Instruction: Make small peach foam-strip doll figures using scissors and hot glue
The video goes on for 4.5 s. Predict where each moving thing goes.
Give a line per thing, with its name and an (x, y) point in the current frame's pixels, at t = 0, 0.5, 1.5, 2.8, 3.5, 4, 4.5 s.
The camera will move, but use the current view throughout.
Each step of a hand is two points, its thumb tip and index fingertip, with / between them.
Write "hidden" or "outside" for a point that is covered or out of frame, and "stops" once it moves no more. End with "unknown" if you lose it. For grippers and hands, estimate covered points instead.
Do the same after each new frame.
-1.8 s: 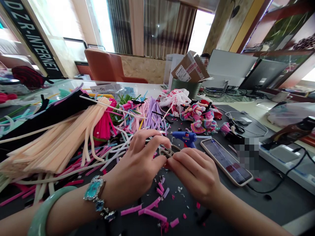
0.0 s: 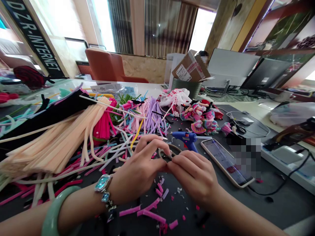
small peach strip piece: (167, 163) (166, 164) (169, 164) (170, 168) (169, 168) (173, 167) (168, 167)
left hand: (164, 162)/(165, 170) (162, 160)/(164, 168) (162, 158)/(166, 164) (158, 160)/(166, 166) (160, 161)/(167, 166) (165, 163)/(170, 165) (162, 161)/(164, 166)
right hand: (173, 164)/(170, 170) (170, 163)/(169, 166) (172, 166)/(170, 163) (175, 168)/(175, 164) (174, 170)/(173, 168) (178, 166)/(174, 169) (169, 169)/(168, 168)

